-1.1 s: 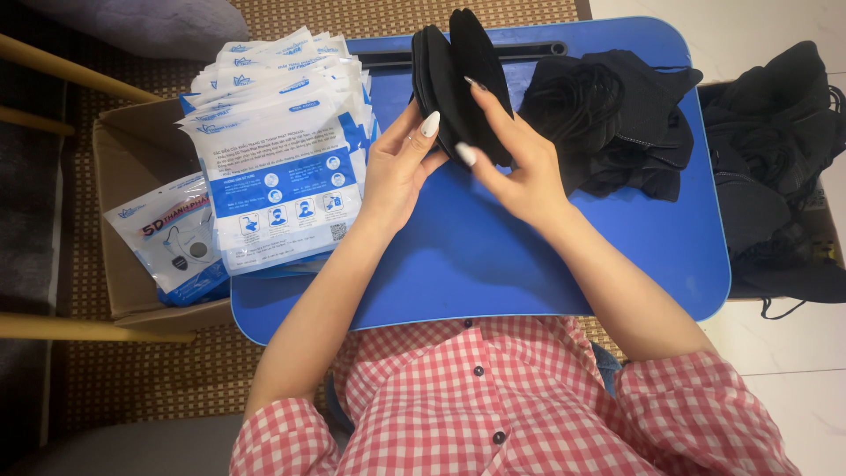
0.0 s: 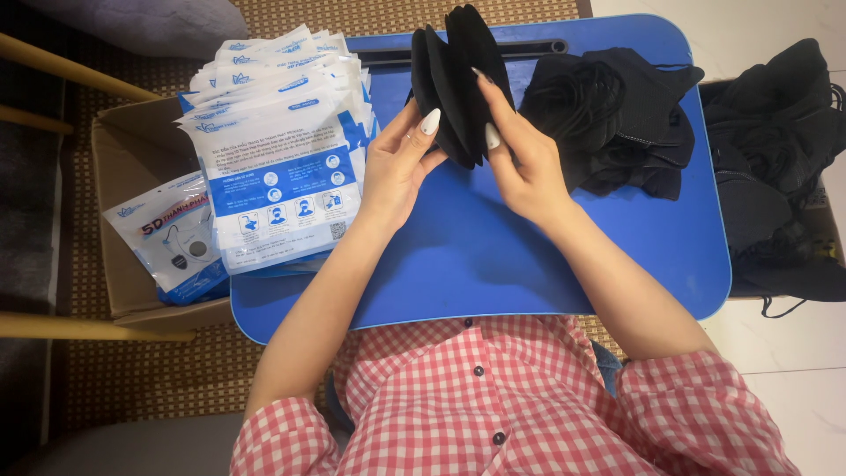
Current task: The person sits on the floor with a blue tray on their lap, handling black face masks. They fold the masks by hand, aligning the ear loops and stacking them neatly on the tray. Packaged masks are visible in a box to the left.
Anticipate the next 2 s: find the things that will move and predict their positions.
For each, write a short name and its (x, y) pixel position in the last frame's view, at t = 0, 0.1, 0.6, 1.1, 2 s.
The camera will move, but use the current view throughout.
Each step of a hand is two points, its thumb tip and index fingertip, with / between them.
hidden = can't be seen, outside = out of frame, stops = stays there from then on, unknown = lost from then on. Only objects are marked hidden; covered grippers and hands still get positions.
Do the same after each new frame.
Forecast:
stack of black face masks: (459, 85) (459, 85) (434, 103) (465, 121) (464, 131)
left hand: (434, 118)/(439, 84) (434, 120)/(437, 83) (425, 116)/(422, 89) (462, 141)/(459, 117) (435, 121)/(428, 108)
right hand: (493, 131)/(486, 81) (469, 145)/(483, 83) (455, 163)/(460, 103) (475, 136)/(467, 100) (481, 128)/(495, 107)

